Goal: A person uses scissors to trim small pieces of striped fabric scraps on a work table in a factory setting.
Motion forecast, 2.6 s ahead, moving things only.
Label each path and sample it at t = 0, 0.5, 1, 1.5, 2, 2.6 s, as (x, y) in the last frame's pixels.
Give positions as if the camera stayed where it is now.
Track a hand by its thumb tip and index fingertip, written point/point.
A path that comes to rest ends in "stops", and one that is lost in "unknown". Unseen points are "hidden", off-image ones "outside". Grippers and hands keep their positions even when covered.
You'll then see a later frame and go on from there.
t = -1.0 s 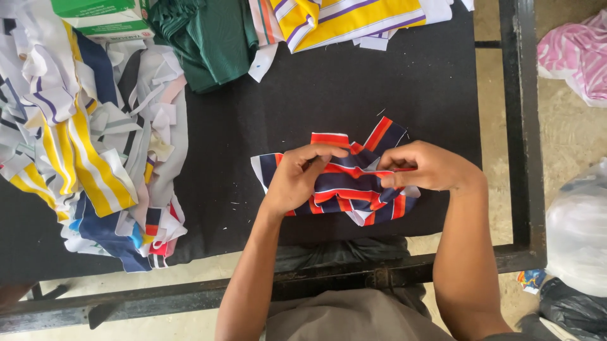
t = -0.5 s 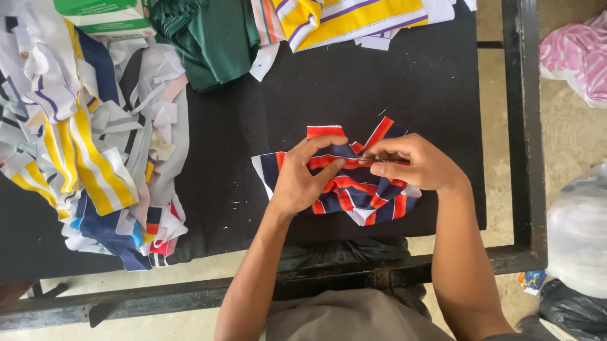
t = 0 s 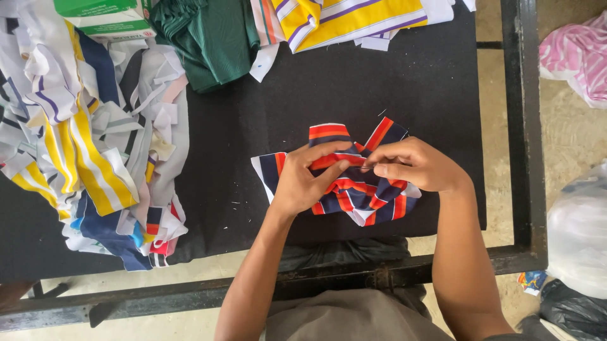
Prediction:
right hand: (375, 168)/(364, 174) (377, 167)/(365, 159) (374, 165)/(368, 162) (367, 167)/(367, 166) (363, 165)/(364, 167) (360, 165)/(367, 169)

